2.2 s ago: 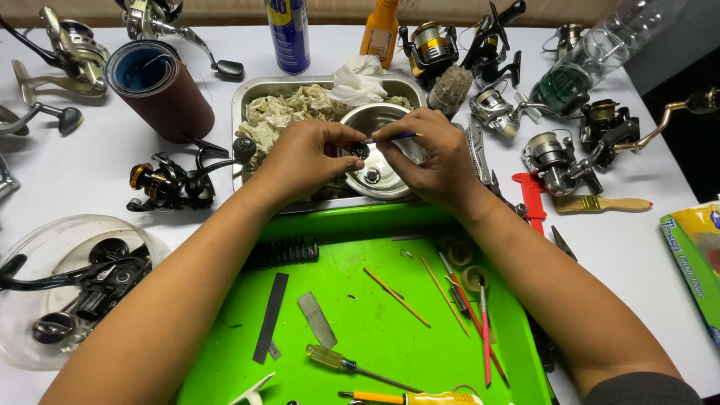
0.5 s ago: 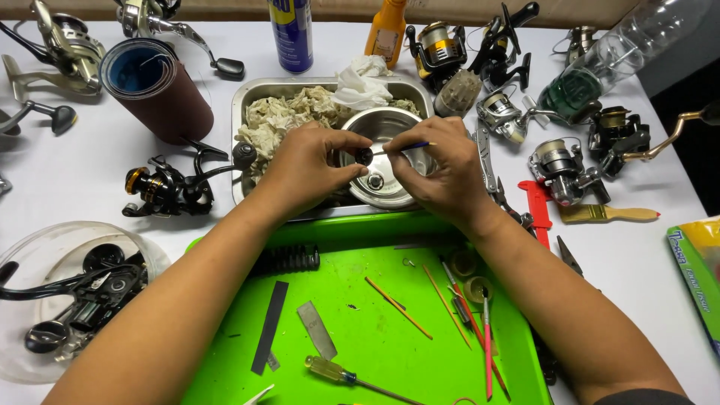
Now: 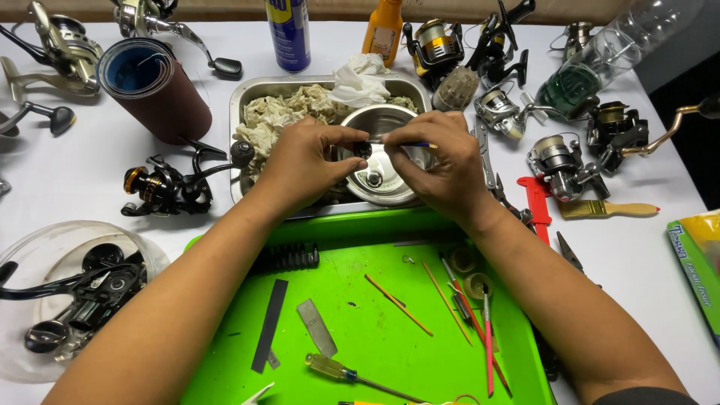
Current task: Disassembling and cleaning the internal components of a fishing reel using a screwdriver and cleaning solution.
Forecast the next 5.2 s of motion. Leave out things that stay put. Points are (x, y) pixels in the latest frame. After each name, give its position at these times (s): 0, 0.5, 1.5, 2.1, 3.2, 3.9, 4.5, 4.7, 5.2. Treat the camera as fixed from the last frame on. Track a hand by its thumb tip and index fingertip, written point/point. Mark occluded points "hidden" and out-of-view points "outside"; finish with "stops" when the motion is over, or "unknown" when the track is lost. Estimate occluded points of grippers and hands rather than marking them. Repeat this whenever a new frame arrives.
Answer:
left hand: (358, 164)/(366, 137) (360, 164)/(366, 136) (356, 153)/(368, 141) (360, 145)/(367, 139) (359, 159)/(362, 133) (359, 163)/(363, 135) stops

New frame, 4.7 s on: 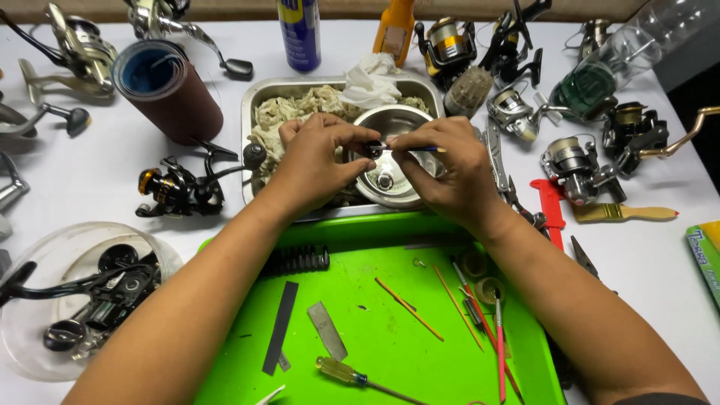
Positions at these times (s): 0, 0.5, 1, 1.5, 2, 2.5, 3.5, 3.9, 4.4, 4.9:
thin blue-handled paintbrush: (409, 149) (412, 150) (410, 149) (412, 146) (411, 146) (402, 149) (411, 131) (395, 146) (409, 134) (408, 143)
right hand: (399, 149)/(392, 147) (401, 150)/(395, 147) (396, 153)/(394, 152) (398, 149)/(396, 150) (402, 149)/(398, 149) (399, 153)/(394, 150) (410, 140)/(398, 134) (393, 154)/(386, 147) (398, 135)/(392, 131) (395, 145)/(389, 143)

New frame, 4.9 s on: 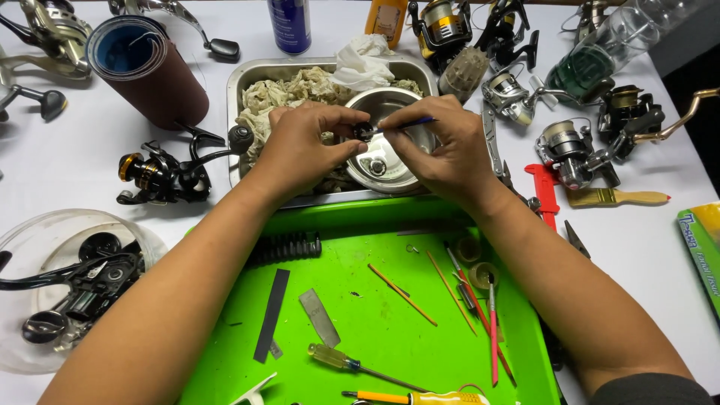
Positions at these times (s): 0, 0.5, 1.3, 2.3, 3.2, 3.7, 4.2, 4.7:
right hand: (388, 127)/(382, 124) (394, 123)/(388, 123) (388, 133)/(384, 136) (389, 125)/(385, 126) (389, 126)/(384, 127) (391, 130)/(386, 126) (383, 144)/(380, 140) (394, 124)/(390, 120)

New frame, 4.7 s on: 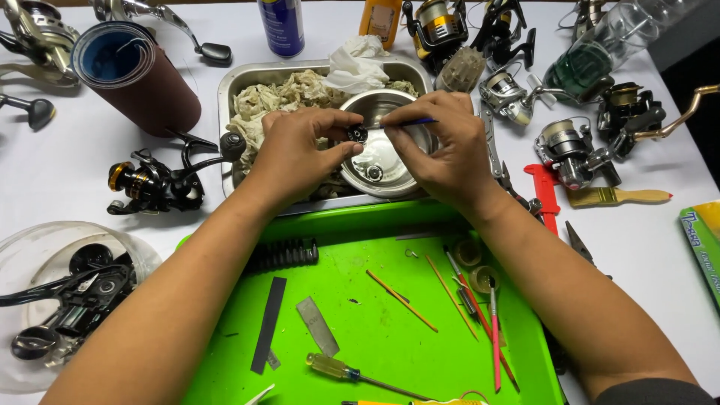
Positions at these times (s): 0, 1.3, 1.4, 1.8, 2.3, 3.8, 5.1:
right hand: (389, 127)/(385, 122) (384, 132)/(377, 128) (386, 130)/(380, 125) (382, 141)/(377, 137) (383, 138)/(380, 136) (384, 143)/(380, 139) (389, 130)/(385, 126)

